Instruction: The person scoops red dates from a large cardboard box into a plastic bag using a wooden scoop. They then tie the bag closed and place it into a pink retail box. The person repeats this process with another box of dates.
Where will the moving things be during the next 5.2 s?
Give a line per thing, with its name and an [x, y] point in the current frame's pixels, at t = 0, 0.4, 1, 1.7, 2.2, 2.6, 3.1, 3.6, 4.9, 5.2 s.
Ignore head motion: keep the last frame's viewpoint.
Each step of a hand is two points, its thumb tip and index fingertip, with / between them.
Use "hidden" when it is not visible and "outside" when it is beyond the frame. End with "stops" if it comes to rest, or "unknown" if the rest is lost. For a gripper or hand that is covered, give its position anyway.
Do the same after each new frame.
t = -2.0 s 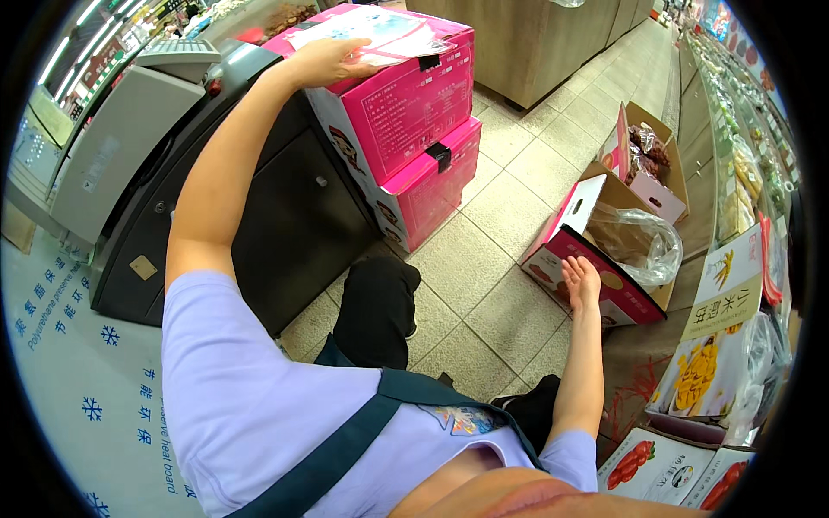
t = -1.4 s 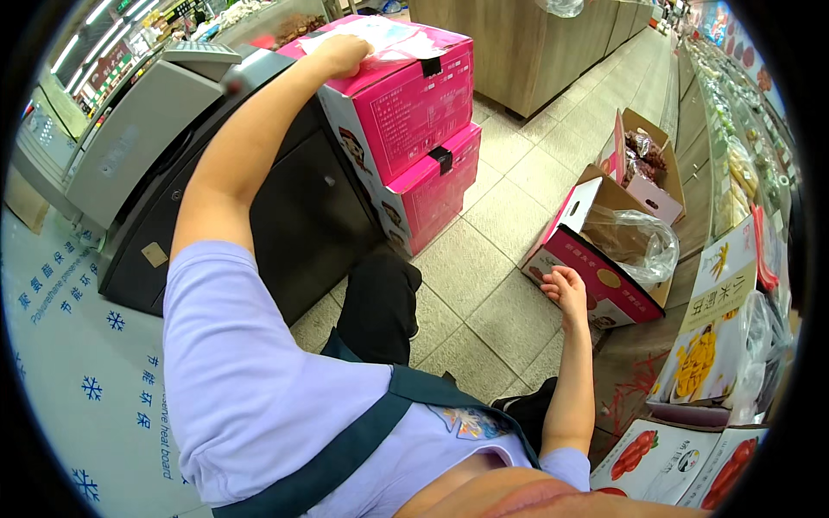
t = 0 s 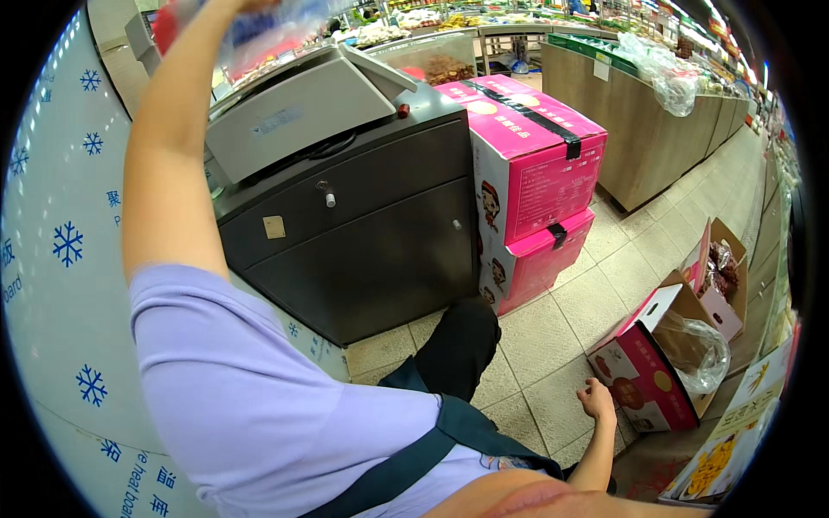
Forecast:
stack of clear zip bags with red seals: [275, 26] [285, 47] [300, 74] [292, 95] stops
pink cardboard date box with black tape: [528, 153] [528, 153] [528, 153] [528, 153] [522, 150] [520, 155] [532, 173] [561, 183] [552, 212] [560, 198]
left hand: [268, 11]/[267, 10] [259, 39]/[256, 34] [278, 104]/[300, 37] [403, 158]/[418, 99] [511, 162]/[495, 145] [478, 158]/[474, 143] [464, 168]/[471, 147] [503, 183]/[506, 158] [519, 99]/[486, 94] [519, 106]/[480, 92]
right hand: [579, 392]/[588, 381] [579, 392]/[589, 382] [579, 396]/[589, 384] [567, 376]/[576, 368] [597, 168]/[606, 180] [594, 127]/[588, 141] [618, 164]/[608, 177] [660, 196]/[647, 195] [661, 255]/[657, 261] [632, 259]/[613, 244]

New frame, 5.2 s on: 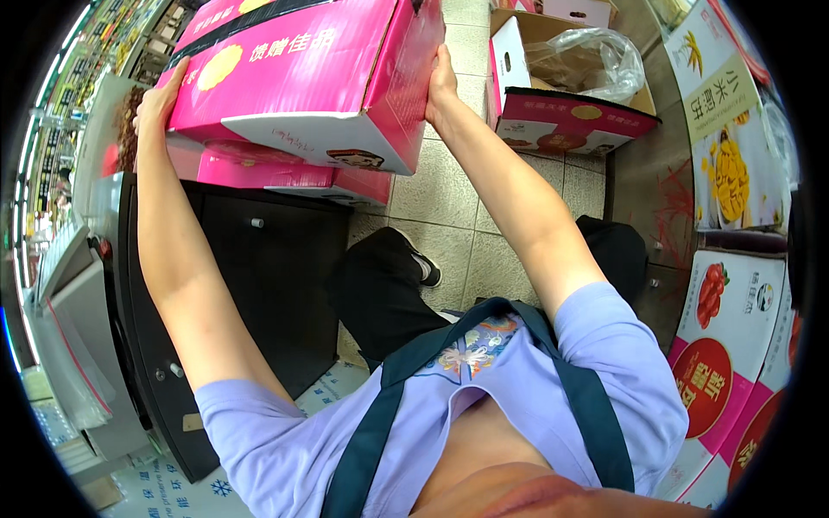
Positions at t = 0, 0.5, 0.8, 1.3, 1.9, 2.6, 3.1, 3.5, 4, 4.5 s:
pink cardboard date box with black tape: [311, 75] [335, 68] [372, 91] [520, 166] [509, 193] [516, 190] [510, 194] [504, 197] stops
black scissors: [130, 327] [130, 327] [130, 327] [130, 327] [130, 327] [130, 327] [130, 327] [130, 327] [139, 311] [291, 298]
left hand: [186, 63]/[153, 97] [203, 49]/[143, 84] [232, 45]/[161, 66] [455, 148]/[398, 126] [455, 189]/[427, 185] [457, 216]/[421, 209] [460, 201]/[439, 168] [144, 324]/[118, 329] [154, 359]/[145, 359] [239, 410]/[239, 407]
right hand: [445, 46]/[409, 51] [468, 85]/[436, 85] [488, 126]/[454, 132] [655, 191]/[626, 179] [605, 181]/[601, 179] [569, 205]/[567, 212] [560, 155]/[566, 145] [505, 202]/[503, 187] [516, 232]/[513, 211] [494, 226]/[482, 220]

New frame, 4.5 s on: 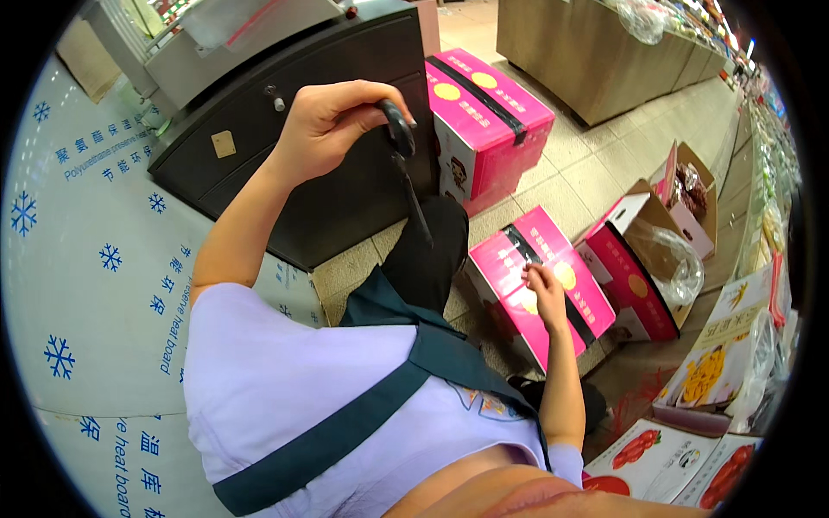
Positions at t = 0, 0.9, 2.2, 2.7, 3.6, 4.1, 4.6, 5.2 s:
black scissors: [405, 162] [586, 266] [592, 274] [608, 287] [585, 298] [576, 281] [590, 289] [604, 293]
black drawer with silver knob: [278, 98] [278, 98] [340, 146] [361, 148] stops
left hand: [385, 118]/[400, 112] [464, 195]/[476, 184] [318, 95]/[325, 92] [289, 121]/[292, 89] [287, 131]/[289, 117] [273, 142]/[275, 107] outside outside
right hand: [531, 273]/[526, 267] [600, 275]/[574, 269] [605, 281]/[595, 277] [614, 288]/[604, 285] [602, 284]/[595, 287] [594, 283]/[586, 282] [602, 285]/[593, 288] [610, 292]/[600, 291]

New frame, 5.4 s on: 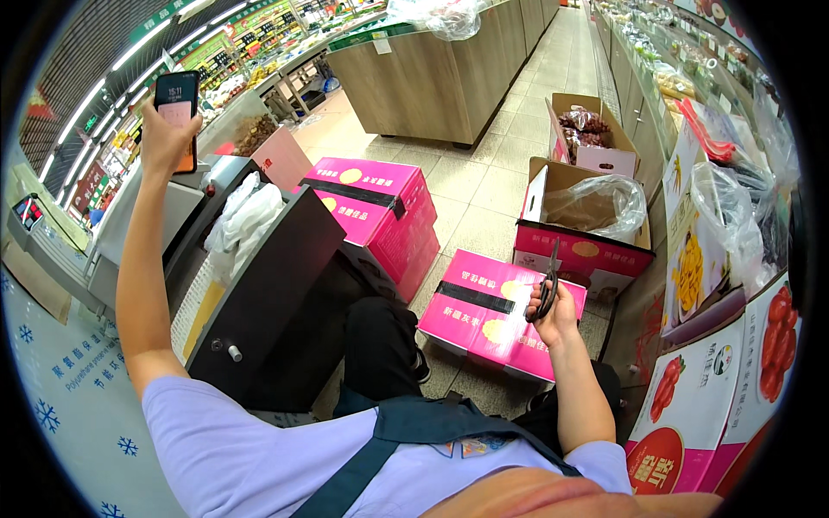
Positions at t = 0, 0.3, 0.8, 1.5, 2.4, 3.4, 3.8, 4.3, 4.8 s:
black scissors: [548, 282] [548, 286] [571, 280] [601, 291] [606, 331] [606, 329] [611, 331] [589, 308] [454, 271]
black drawer with silver knob: [253, 308] [253, 308] [253, 314] [205, 283] [205, 283] [205, 283] [205, 283] hidden hidden
black smartphone: [176, 119] [203, 248] hidden hidden hidden hidden hidden hidden hidden
left hand: [194, 116]/[158, 99] [207, 262]/[199, 220] [275, 291]/[287, 260] [411, 296]/[413, 280] [463, 296]/[466, 278] [463, 293]/[465, 274] [465, 293]/[466, 275] [465, 336]/[455, 311] [464, 308]/[449, 309]
right hand: [550, 279]/[540, 286] [550, 281]/[540, 288] [576, 274]/[566, 280] [600, 304]/[617, 296] [608, 343]/[614, 315] [610, 340]/[616, 315] [620, 339]/[624, 322] [590, 318]/[602, 291] [456, 279]/[469, 250]

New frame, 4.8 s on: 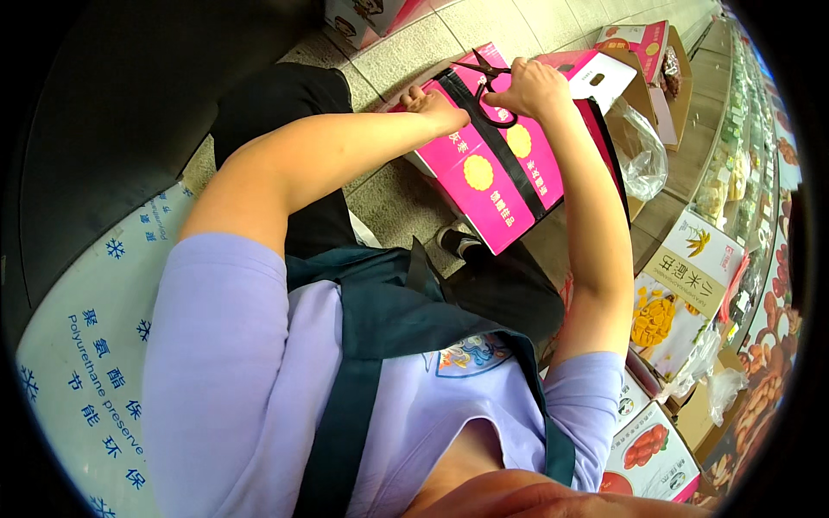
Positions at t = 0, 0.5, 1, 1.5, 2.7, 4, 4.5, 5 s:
black scissors: [490, 83] [460, 78] [453, 76] [466, 76] [500, 121] [591, 204] [582, 91] outside
left hand: [461, 124]/[432, 103] [448, 107]/[423, 100] [445, 112]/[432, 107] [448, 110]/[430, 102] [443, 109]/[426, 89] [459, 89]/[446, 91] [446, 162]/[444, 142] [444, 169]/[442, 159]
right hand: [491, 100]/[526, 76] [472, 93]/[490, 69] [459, 81]/[489, 65] [479, 87]/[495, 68] [504, 117]/[502, 130] [588, 209]/[590, 213] [569, 120]/[583, 111] outside

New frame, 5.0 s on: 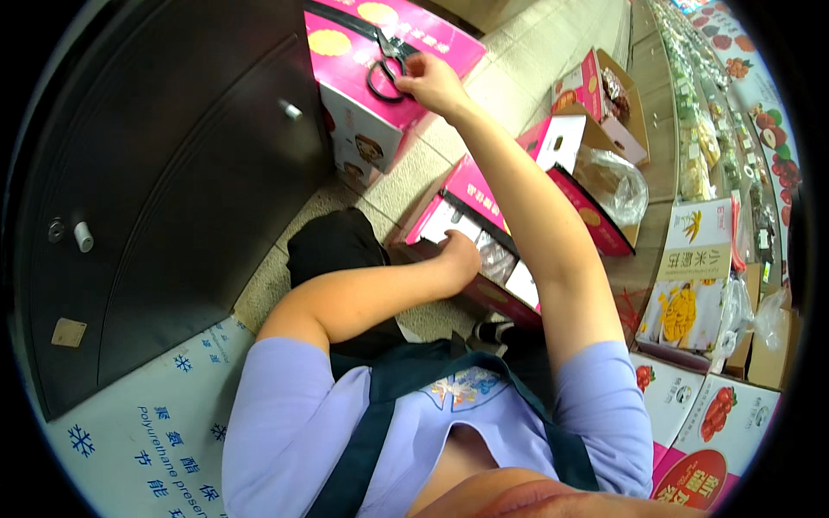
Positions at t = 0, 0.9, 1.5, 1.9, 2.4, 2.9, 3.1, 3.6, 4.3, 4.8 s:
pink cardboard date box with black tape: [477, 246] [484, 244] [507, 241] [501, 253] [499, 250] [509, 248] stops
clear plastic liner bag of red dates: [495, 259] [495, 259] [495, 259] [495, 259] [495, 259] [495, 259] [495, 259] [491, 244] [486, 243] [497, 248]
left hand: [459, 267]/[455, 260] [474, 307]/[449, 276] [477, 274]/[458, 260] [458, 263]/[456, 243] [441, 258]/[448, 251] [447, 242]/[438, 228] [462, 237]/[442, 211] [501, 294]/[494, 278] [474, 270]/[471, 252] [492, 256]/[532, 239]
right hand: [396, 80]/[410, 65] [506, 273]/[507, 267] [563, 286]/[566, 289] [570, 277]/[572, 283] [575, 258]/[583, 258] [573, 262]/[581, 261] [570, 262]/[580, 261] [509, 279]/[513, 268] [515, 260]/[520, 253] [529, 311]/[527, 312]

